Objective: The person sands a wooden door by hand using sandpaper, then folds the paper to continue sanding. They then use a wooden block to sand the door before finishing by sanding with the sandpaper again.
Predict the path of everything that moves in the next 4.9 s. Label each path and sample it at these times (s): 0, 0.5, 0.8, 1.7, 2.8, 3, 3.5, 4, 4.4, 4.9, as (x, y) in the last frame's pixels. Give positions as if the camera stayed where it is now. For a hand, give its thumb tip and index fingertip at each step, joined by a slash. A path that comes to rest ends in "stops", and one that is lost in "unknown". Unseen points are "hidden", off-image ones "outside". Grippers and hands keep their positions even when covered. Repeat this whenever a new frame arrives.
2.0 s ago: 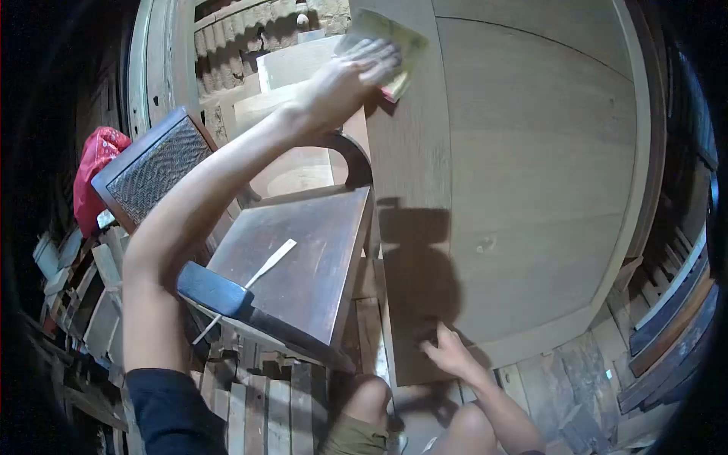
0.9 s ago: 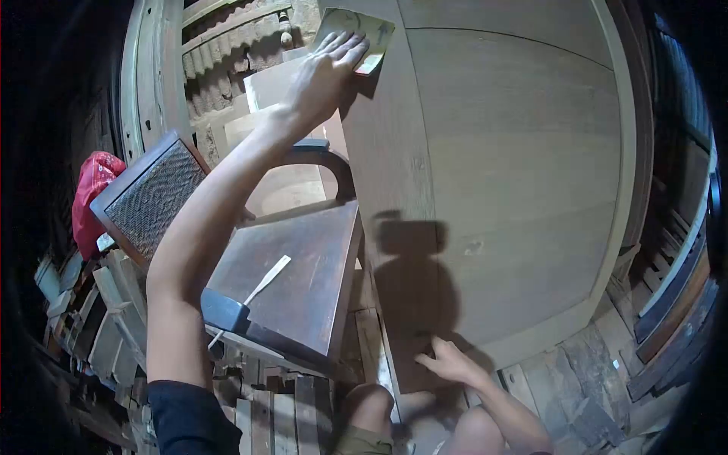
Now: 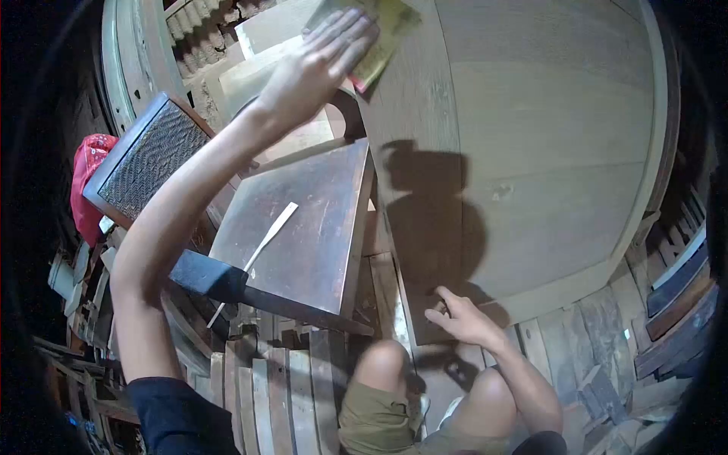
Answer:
yellow-backed sandpaper sheet: (366, 32) (351, 2) (368, 10) (373, 10) outside (405, 25) outside outside (392, 62) (211, 13)
left hand: (356, 68)/(384, 33) (354, 70)/(381, 31) (349, 74)/(382, 26) (343, 61)/(382, 8) outside (371, 39)/(398, 12) (387, 15)/outside outside (358, 64)/(397, 48) (203, 60)/(210, 23)
right hand: (428, 315)/(435, 296) (430, 313)/(436, 293) (423, 321)/(432, 302) (424, 326)/(439, 319) (421, 333)/(430, 319) (423, 334)/(434, 325) (422, 332)/(436, 327) (419, 333)/(438, 328) (420, 332)/(436, 325) (424, 331)/(425, 318)

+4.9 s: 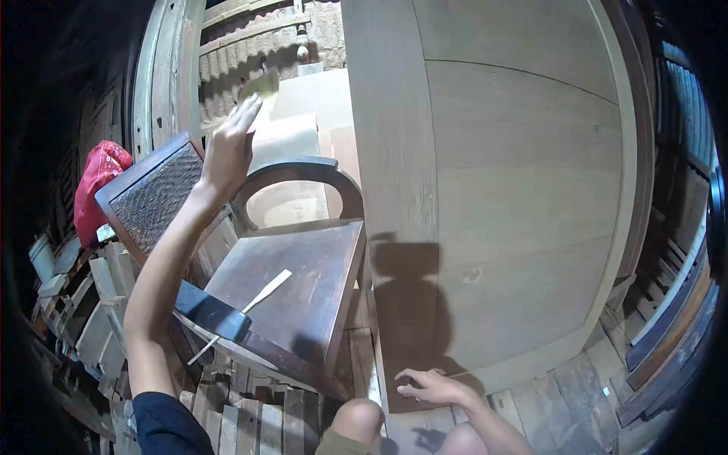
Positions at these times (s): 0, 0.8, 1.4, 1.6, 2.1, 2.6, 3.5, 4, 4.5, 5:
yellow-backed sandpaper sheet: (259, 89) (257, 176) (372, 90) (393, 136) (409, 119) (392, 149) (412, 160) (406, 138) (424, 185) (424, 231)
left hand: (245, 129)/(257, 98) (251, 194)/(259, 175) (348, 107)/(371, 86) (369, 149)/(396, 135) (394, 153)/(419, 128) (367, 169)/(390, 139) (394, 203)/(417, 174) (389, 182)/(415, 153) (408, 198)/(423, 175) (395, 252)/(428, 232)
right hand: (398, 390)/(399, 381) (400, 391)/(400, 381) (404, 392)/(415, 384) (404, 391)/(415, 383) (405, 394)/(418, 391) (402, 392)/(413, 386) (403, 401)/(404, 392) stops

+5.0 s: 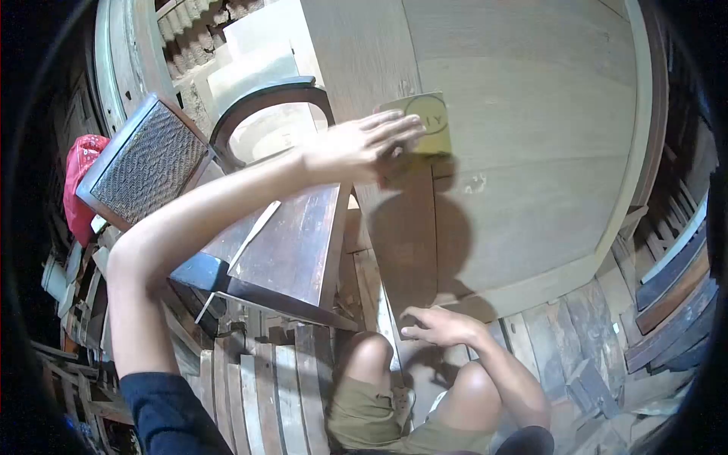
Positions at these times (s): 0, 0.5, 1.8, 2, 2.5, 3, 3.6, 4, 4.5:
yellow-backed sandpaper sheet: (409, 133) (406, 88) (391, 141) (394, 126) (394, 69) (404, 135) (395, 83) (408, 147) (395, 83)
left hand: (378, 161)/(415, 134) (377, 115)/(407, 80) (367, 149)/(397, 127) (366, 146)/(396, 122) (371, 100)/(400, 57) (377, 157)/(390, 136) (373, 112)/(391, 81) (387, 192)/(411, 155) (366, 110)/(394, 77)

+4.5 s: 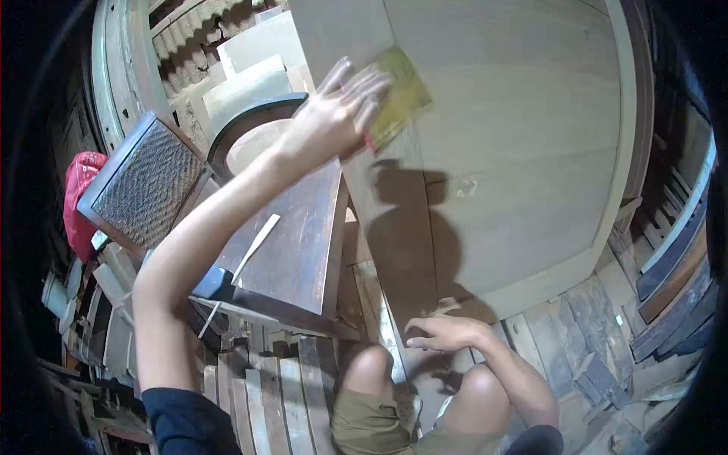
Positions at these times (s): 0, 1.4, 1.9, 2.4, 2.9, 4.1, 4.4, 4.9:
yellow-backed sandpaper sheet: (384, 96) (469, 258) (467, 258) (488, 186) (399, 90) (389, 168) (393, 134) (405, 142)
left hand: (359, 122)/(383, 90) (451, 262)/(454, 249) (448, 268)/(454, 262) (447, 270)/(460, 262) (448, 279)/(458, 273) (439, 282)/(452, 281) (437, 281)/(449, 278) (432, 285)/(447, 277)
right hand: (408, 340)/(412, 331) (477, 266)/(476, 247) (462, 268)/(474, 247) (477, 199)/(480, 202) (400, 126)/(380, 101) (401, 171)/(380, 157) (396, 162)/(377, 140) (415, 169)/(398, 130)

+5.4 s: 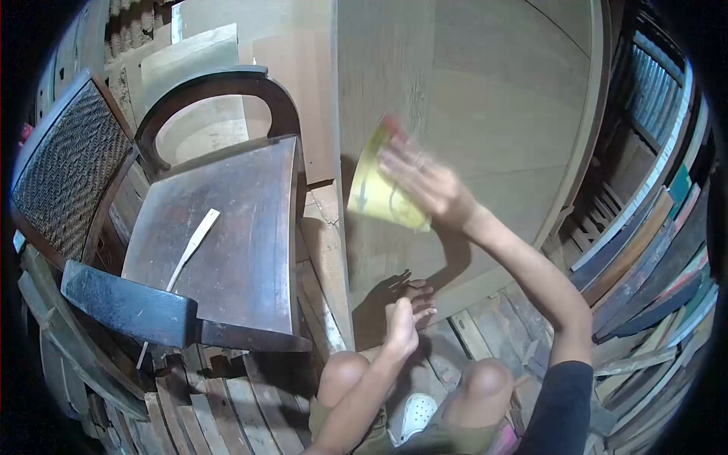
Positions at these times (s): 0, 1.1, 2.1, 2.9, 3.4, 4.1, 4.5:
yellow-backed sandpaper sheet: (389, 177) (418, 142) (390, 154) (403, 162) (404, 150) (384, 174) (368, 177)
right hand: (406, 181)/(395, 147) (406, 171)/(416, 132) (391, 180)/(394, 143) (405, 183)/(403, 152) (402, 174)/(402, 143) (399, 195)/(384, 166) (383, 186)/(360, 167)

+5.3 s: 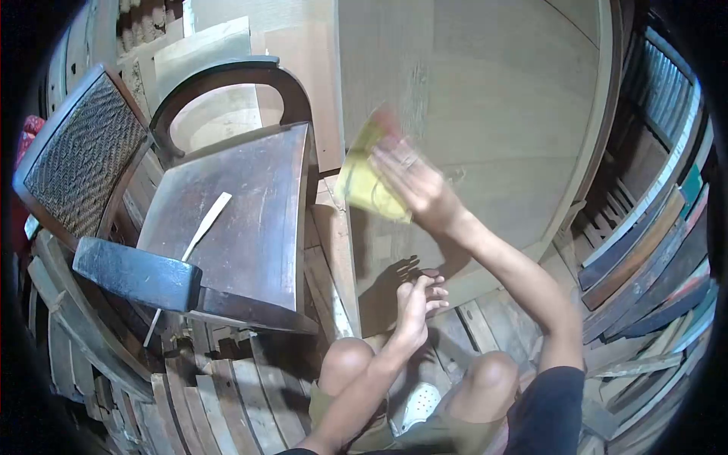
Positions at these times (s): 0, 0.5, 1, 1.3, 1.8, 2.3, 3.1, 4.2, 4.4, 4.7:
yellow-backed sandpaper sheet: (378, 168) (368, 176) (385, 148) (360, 187) (368, 157) (385, 140) (383, 137) (473, 202) (496, 264) (463, 301)
left hand: (428, 275)/(437, 277) (427, 275)/(438, 276) (425, 276)/(435, 275) (426, 276)/(435, 275) (424, 276)/(434, 275) (428, 278)/(435, 274) (426, 278)/(434, 276) (403, 254)/(392, 233) (428, 262)/(398, 224) (443, 309)/(416, 237)
right hand: (394, 178)/(373, 156) (377, 196)/(362, 177) (399, 164)/(386, 137) (376, 194)/(356, 172) (396, 163)/(366, 148) (411, 155)/(389, 126) (399, 160)/(389, 130) (496, 217)/(504, 197) (481, 235)/(475, 215) (441, 300)/(428, 241)

